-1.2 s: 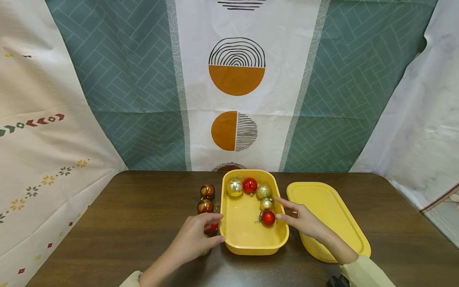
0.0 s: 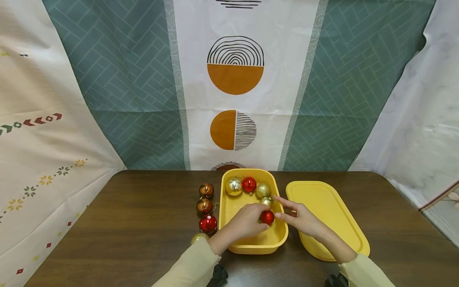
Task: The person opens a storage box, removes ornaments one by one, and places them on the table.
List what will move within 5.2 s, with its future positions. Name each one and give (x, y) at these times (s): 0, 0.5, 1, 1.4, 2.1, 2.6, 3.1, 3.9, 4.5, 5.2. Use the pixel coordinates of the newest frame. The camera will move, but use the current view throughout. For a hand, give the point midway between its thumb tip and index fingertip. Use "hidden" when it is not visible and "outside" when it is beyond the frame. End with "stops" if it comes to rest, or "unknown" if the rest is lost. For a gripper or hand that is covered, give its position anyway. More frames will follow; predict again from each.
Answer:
small matte red ornament: (267, 217) (270, 223) (269, 226) (257, 220) (199, 197) (189, 195) (192, 196) stops
left hand: (267, 220) (268, 225) (268, 226) (255, 221) (196, 198) (184, 195) (188, 196) (189, 198) (188, 194) (228, 193)

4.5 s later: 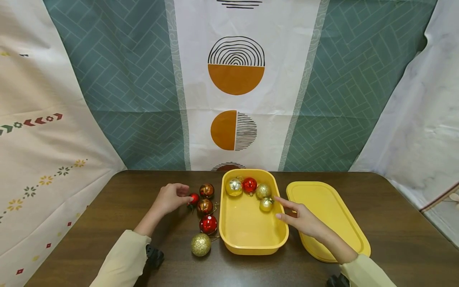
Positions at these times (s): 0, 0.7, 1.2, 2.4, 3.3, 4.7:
small shiny gold ornament: (266, 205) (266, 205) (266, 205) (270, 213) (268, 215) (190, 214)
left hand: (188, 194) (229, 194) (262, 204) (267, 213) (265, 217) (186, 216)

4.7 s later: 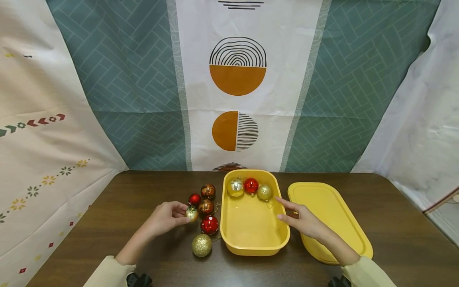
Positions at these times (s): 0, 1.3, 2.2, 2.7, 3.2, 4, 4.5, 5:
large shiny gold ornament: (235, 187) (235, 187) (235, 187) (235, 187) (237, 188) (237, 188) (238, 185) (218, 189)
left hand: (187, 216) (188, 221) (205, 197) (228, 186) (235, 187) (235, 188) (234, 185) (213, 189)

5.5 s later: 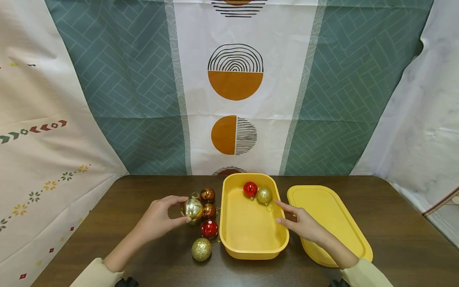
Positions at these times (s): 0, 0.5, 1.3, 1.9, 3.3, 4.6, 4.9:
large shiny gold ornament: (192, 210) (182, 232) (184, 237) (184, 235) (184, 231) stops
left hand: (187, 210) (178, 231) (180, 236) (180, 234) (226, 213) (262, 198) (263, 199)

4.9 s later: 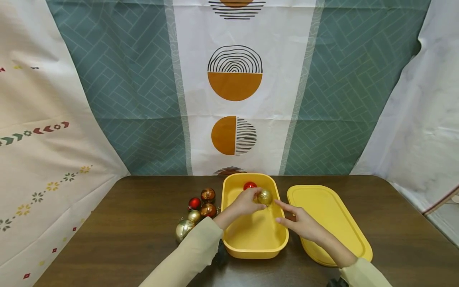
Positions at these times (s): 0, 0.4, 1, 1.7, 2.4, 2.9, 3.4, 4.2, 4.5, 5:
medium gold glitter ornament: (265, 197) (265, 203) (266, 210) (256, 202) (217, 189) (186, 194) (177, 205) (178, 210) stops
left hand: (263, 198) (262, 202) (263, 207) (253, 200) (211, 189) (180, 193) (170, 204) (172, 210) (172, 210) (172, 203)

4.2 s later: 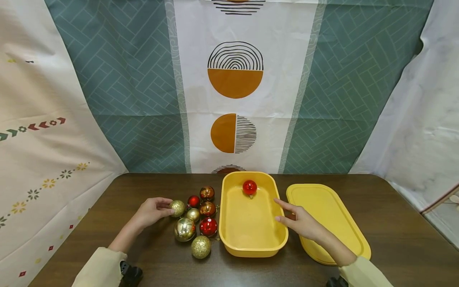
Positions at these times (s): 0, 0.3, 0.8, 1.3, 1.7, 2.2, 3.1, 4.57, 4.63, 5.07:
shiny red ornament: (250, 187) (250, 187) (250, 187) (250, 187) (250, 187) (250, 187) (249, 187) (263, 197) (263, 199) (266, 204)
left hand: (171, 208) (170, 208) (170, 201) (193, 195) (227, 195) (251, 193) (249, 186) (257, 197) (258, 198) (261, 202)

